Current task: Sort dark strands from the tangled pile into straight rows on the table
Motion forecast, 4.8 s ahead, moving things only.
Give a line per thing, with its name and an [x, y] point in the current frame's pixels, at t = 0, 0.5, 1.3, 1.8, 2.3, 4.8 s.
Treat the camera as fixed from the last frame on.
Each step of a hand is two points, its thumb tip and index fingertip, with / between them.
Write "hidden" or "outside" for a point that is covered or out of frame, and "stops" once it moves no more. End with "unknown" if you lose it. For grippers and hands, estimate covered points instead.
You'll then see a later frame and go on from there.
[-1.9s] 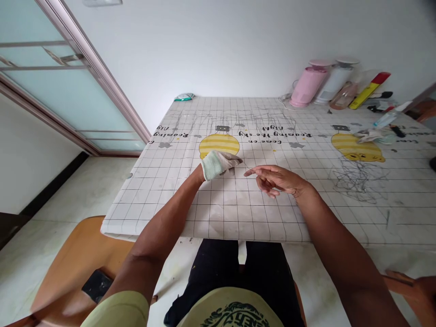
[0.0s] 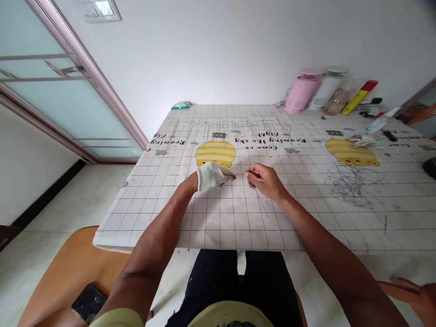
thin dark strand: [241, 174] [255, 169] [253, 180] [210, 165] [191, 150] hidden
left hand: [229, 179]/[231, 183] [240, 176]/[240, 177] [256, 204]/[260, 202] [181, 208]/[184, 202] [173, 213]/[179, 210] unknown
right hand: [244, 174]/[248, 177] [259, 161]/[261, 166] [252, 165]/[255, 170] [210, 158]/[211, 159] [190, 143]/[191, 145] [412, 174]/[405, 172]

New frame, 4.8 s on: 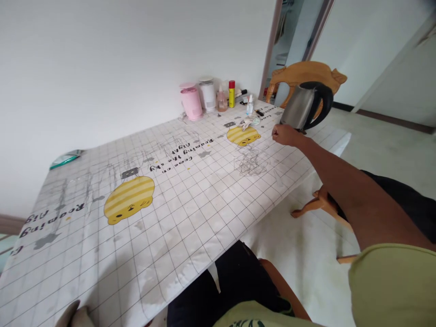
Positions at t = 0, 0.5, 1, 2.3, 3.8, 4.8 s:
thin dark strand: [272, 138] [273, 130] [224, 141] [142, 198] [151, 199] [146, 208]
right hand: [274, 136]/[272, 137] [276, 125]/[271, 121] [226, 132]/[228, 132] [144, 189]/[143, 191] [153, 181]/[158, 188] [148, 211]/[149, 211]

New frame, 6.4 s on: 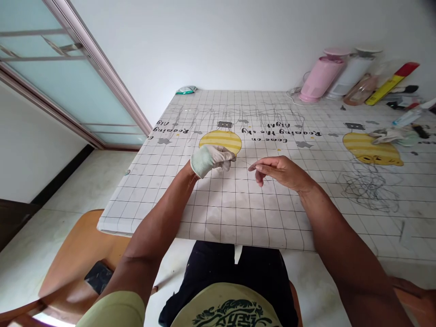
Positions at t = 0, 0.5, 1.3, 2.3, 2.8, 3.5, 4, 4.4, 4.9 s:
thin dark strand: [243, 164] [243, 169] [247, 163] [275, 163] [274, 169] [268, 163] [269, 166] [252, 171] [219, 132]
left hand: [238, 156]/[231, 161] [238, 160]/[232, 165] [246, 164]/[243, 170] [286, 188]/[279, 190] [280, 196]/[274, 197] [277, 176]/[268, 183] [277, 183]/[273, 185] [258, 193]/[258, 196] [219, 180]/[224, 178]
right hand: [257, 166]/[250, 172] [254, 173]/[250, 178] [250, 159]/[246, 166] [278, 141]/[272, 148] [277, 144]/[270, 151] [270, 147]/[265, 155] [268, 149]/[264, 155] [253, 155]/[250, 157] [219, 121]/[219, 124]

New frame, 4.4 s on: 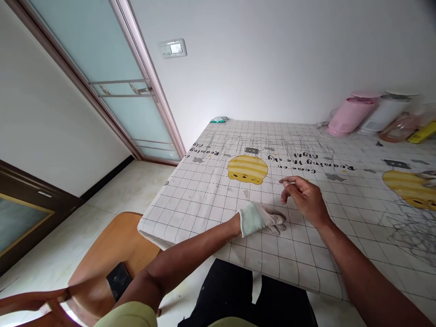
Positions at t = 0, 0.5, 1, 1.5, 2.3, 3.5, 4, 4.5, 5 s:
thin dark strand: [282, 197] [249, 157] [239, 148] hidden hidden hidden hidden hidden hidden
thin dark strand: hidden hidden hidden hidden outside [319, 182] [280, 178] [273, 180] [275, 179]
left hand: [288, 220]/[287, 223] [246, 201]/[251, 200] [247, 203]/[249, 205] [241, 201]/[245, 198] [241, 197]/[238, 194] [286, 162]/[285, 168] [281, 171]/[270, 180] [268, 169]/[268, 190] [274, 174]/[264, 192]
right hand: [283, 182]/[280, 183] [249, 148]/[250, 150] [236, 147]/[238, 149] [324, 176]/[330, 181] outside [324, 183]/[327, 184] [283, 181]/[282, 183] [276, 180]/[279, 192] [277, 180]/[287, 193]

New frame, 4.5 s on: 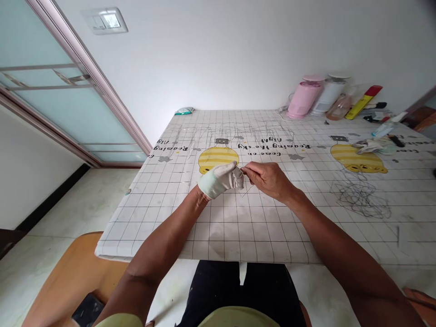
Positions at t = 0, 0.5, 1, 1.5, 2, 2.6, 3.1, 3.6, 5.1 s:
thin dark strand: [241, 170] [242, 169] [244, 170] [247, 168] [242, 175] [241, 176] [243, 178] [242, 178] [252, 158]
left hand: [235, 159]/[238, 180] [240, 164]/[233, 184] [240, 160]/[241, 183] [243, 169]/[248, 170] [237, 162]/[241, 166] [235, 168]/[236, 172] [237, 171]/[238, 175] [238, 171]/[239, 176] [197, 137]/[207, 142]
right hand: [243, 170]/[248, 181] [244, 170]/[256, 181] [248, 170]/[260, 179] [250, 170]/[255, 182] [256, 167]/[252, 180] [247, 183]/[249, 191] [249, 184]/[263, 193] [244, 185]/[258, 192] [260, 163]/[255, 161]

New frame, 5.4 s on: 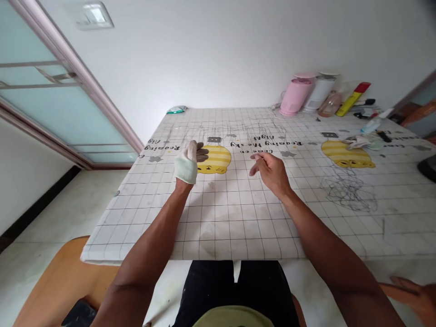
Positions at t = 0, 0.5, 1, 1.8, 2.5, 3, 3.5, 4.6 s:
thin dark strand: [249, 161] [247, 170] [250, 165] [245, 165] [238, 170] [247, 173] [249, 180] [206, 138]
left hand: [195, 140]/[205, 147] [253, 180]/[252, 184] [241, 186]/[244, 183] [241, 170]/[239, 168] [232, 161]/[235, 167] [249, 182]/[246, 183] [253, 200]/[252, 205] [271, 219]/[261, 223]
right hand: [256, 157]/[250, 161] [247, 161]/[246, 167] [259, 152]/[252, 156] [254, 160]/[247, 164] [246, 173]/[238, 176] [252, 165]/[247, 173] [250, 165]/[246, 169] [206, 133]/[206, 137]

